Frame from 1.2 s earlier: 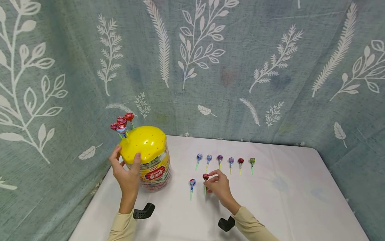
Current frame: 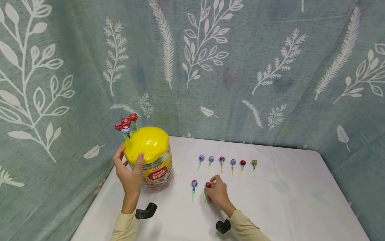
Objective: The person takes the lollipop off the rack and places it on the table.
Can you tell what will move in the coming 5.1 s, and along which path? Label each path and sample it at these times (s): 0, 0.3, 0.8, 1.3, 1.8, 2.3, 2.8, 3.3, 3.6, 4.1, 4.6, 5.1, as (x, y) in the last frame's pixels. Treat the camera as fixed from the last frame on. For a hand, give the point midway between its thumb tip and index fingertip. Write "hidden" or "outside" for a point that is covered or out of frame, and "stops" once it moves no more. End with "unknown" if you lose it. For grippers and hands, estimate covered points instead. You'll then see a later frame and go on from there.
blue lollipop with yellow stick: (126, 131) (126, 131) (126, 131) (126, 131) (126, 131) (126, 131) (126, 127) (135, 121) (147, 124) (170, 127) (189, 135) (201, 144)
right hand: (200, 184) (201, 175) (191, 154) (169, 137) (141, 128) (121, 131) (121, 128) (129, 123) (142, 126) (163, 129) (182, 137) (194, 146)

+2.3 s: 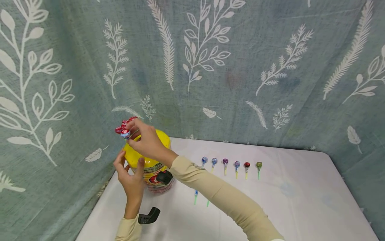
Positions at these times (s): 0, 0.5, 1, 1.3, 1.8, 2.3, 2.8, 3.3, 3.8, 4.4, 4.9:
blue lollipop with yellow stick: (125, 134) (126, 131) (133, 125) (145, 128) (168, 131) (189, 139) (201, 148) (211, 158) (217, 168) (223, 179) (224, 187)
right hand: (121, 135) (120, 132) (128, 127) (140, 130) (162, 133) (182, 141) (195, 150) (204, 158) (210, 169) (216, 179) (217, 187)

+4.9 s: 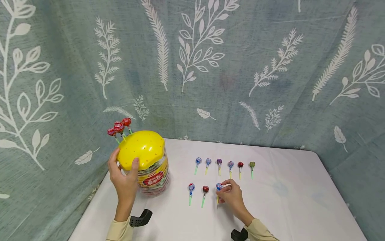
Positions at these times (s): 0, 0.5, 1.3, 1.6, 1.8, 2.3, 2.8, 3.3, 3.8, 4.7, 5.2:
bright red lollipop with green stick: (127, 122) (127, 122) (127, 122) (127, 122) (127, 122) (127, 122) (127, 122) (127, 122) (127, 122) (127, 123) (130, 114)
right hand: (212, 188) (210, 192) (210, 183) (205, 176) (201, 171) (189, 159) (174, 150) (159, 138) (135, 127) (116, 125) (119, 114)

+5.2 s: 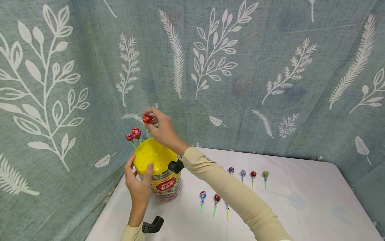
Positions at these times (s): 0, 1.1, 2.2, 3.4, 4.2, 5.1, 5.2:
bright red lollipop with green stick: (147, 120) (187, 129) (231, 153) (247, 194) (251, 203) stops
right hand: (137, 120) (176, 129) (214, 154) (234, 193) (233, 190) (205, 161) (203, 159)

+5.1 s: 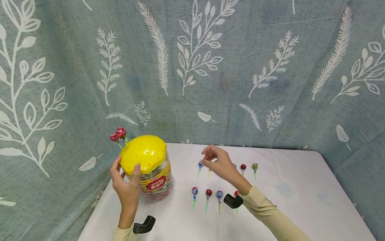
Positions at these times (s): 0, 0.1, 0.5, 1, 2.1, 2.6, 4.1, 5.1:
pink lollipop with yellow stick: (121, 133) (121, 133) (121, 133) (121, 133) (120, 133) (119, 126) (173, 135) (219, 152)
right hand: (194, 158) (191, 156) (179, 149) (158, 141) (115, 136) (113, 127) (166, 136) (210, 154)

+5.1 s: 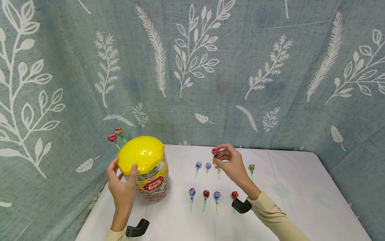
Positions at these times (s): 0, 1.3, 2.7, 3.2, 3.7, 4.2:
pink lollipop with yellow stick: (216, 153) (249, 193) (246, 196) hidden hidden hidden
right hand: (207, 154) (242, 194) (213, 166) (188, 147) (162, 136) (138, 131)

